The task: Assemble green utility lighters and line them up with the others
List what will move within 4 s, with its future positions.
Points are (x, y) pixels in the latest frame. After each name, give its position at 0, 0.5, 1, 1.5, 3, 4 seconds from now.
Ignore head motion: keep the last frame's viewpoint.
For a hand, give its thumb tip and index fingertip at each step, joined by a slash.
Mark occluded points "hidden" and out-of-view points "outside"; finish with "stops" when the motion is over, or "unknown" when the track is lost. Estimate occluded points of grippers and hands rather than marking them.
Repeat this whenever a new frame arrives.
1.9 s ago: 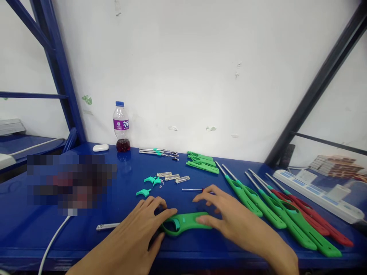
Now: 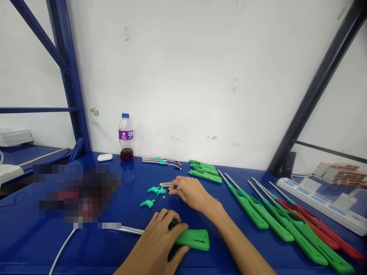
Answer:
small red-handled screwdriver: (200, 200) (200, 200) (200, 200) (200, 200) (216, 203) (213, 203)
tiny screw: hidden (202, 213) (204, 226) (204, 223) hidden hidden
left hand: (181, 244)/(190, 230) (183, 238)/(191, 226) stops
right hand: (172, 190)/(171, 194) (205, 213)/(206, 222) (206, 226)/(211, 238) (204, 218)/(213, 233) (217, 187)/(209, 182) (215, 188)/(206, 182)

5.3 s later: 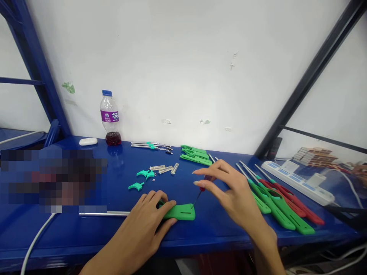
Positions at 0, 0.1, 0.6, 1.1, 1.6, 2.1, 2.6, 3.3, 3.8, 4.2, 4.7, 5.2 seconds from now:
green utility lighter: (174, 212) (175, 212) (175, 211) (175, 211) (175, 212) (175, 211) (175, 211) (174, 210) (175, 211) (175, 211) (180, 218) (167, 199)
small red-handled screwdriver: (202, 189) (202, 189) (200, 192) (200, 190) (202, 189) (202, 192) (201, 191) (200, 190) (206, 189) (210, 185) (192, 179) (197, 177)
left hand: (173, 215)/(179, 206) (173, 215)/(179, 205) (172, 215)/(179, 205) (172, 215)/(179, 206) (172, 216)/(179, 205) (172, 215)/(179, 206) (173, 215)/(179, 205) (172, 214)/(179, 205) (172, 214)/(179, 205) (172, 214)/(179, 204) (175, 223)/(179, 209) (161, 204)/(164, 179)
right hand: (200, 181)/(193, 174) (204, 181)/(192, 169) (204, 182)/(187, 170) (196, 183)/(187, 175) (202, 180)/(192, 168) (202, 188)/(188, 169) (204, 185)/(188, 169) (195, 188)/(189, 186) (205, 186)/(192, 169) (201, 184)/(204, 184) (194, 187)/(190, 185) (179, 204)/(186, 210)

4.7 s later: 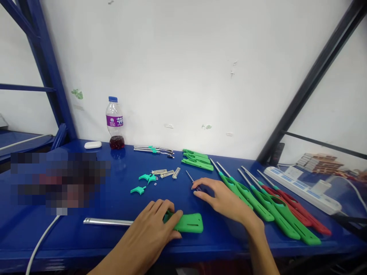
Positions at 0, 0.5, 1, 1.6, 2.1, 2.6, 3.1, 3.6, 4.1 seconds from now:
green utility lighter: (181, 223) (170, 203) (170, 213) (178, 197) (179, 199) (235, 173) (255, 166) (272, 180) (280, 186)
left hand: (176, 228)/(181, 214) (163, 209)/(167, 184) (163, 215)/(169, 205) unknown
right hand: (196, 192)/(192, 190) (181, 209)/(188, 215) (176, 221)/(175, 215) (181, 210)/(174, 194) (196, 211)/(164, 178) (222, 184)/(221, 173) (235, 180)/(240, 170) unknown

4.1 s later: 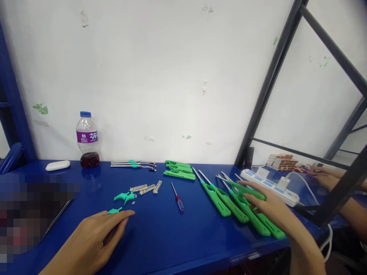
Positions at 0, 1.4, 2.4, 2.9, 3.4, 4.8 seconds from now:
green utility lighter: (247, 189) (246, 208) stops
green lighter casing half: (180, 175) (176, 175) (133, 243) stops
metal nozzle tube with wires: (134, 166) (134, 166) (134, 166) (133, 166) (134, 165) (111, 232)
left hand: (128, 221)/(134, 212) (124, 222)/(137, 216) (103, 199)/(116, 186) (143, 166)/(142, 157) (143, 164)/(143, 156) (107, 236)/(116, 224)
right hand: (245, 193)/(239, 184) (182, 179)/(182, 174) (189, 181)/(191, 182) (186, 179)/(185, 182) (183, 183)/(180, 185) (182, 186)/(184, 181)

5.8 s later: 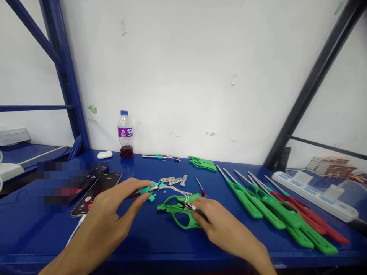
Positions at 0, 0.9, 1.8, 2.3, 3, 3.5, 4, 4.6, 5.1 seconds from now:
green lighter casing half: (188, 215) (189, 230) (191, 231) (200, 237) (194, 231) (195, 228) (198, 232) (194, 229) (197, 230)
metal nozzle tube with wires: (153, 188) (156, 225) (155, 223) (159, 225) (159, 224) (159, 219) (162, 213) (163, 217) (164, 212)
left hand: (152, 193)/(154, 183) (157, 228)/(161, 227) (152, 227)/(164, 218) (154, 229)/(164, 228) (156, 227)/(164, 227) (156, 222)/(168, 219) (164, 215)/(171, 211) (161, 218)/(175, 215) (162, 211)/(176, 209)
right hand: (194, 213)/(184, 211) (192, 249)/(188, 227) (196, 244)/(199, 228) (188, 237)/(194, 236) (190, 246)/(193, 233) (189, 243)/(192, 236) (195, 223)/(198, 226) (198, 237)/(202, 240) (196, 221)/(197, 193)

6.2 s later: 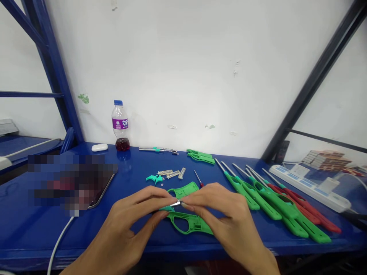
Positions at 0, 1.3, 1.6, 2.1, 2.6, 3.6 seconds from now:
metal nozzle tube with wires: (166, 207) (157, 209) (151, 201) (156, 204) (162, 213) (162, 221)
left hand: (168, 208)/(183, 202) (170, 210)/(183, 202) (162, 201)/(170, 198) (163, 205)/(172, 200) (164, 209)/(175, 215) (165, 217)/(174, 222)
right hand: (187, 206)/(182, 205) (180, 211)/(178, 207) (196, 210)/(194, 186) (196, 213)/(197, 214) (200, 228)/(199, 228) (198, 227)/(200, 228)

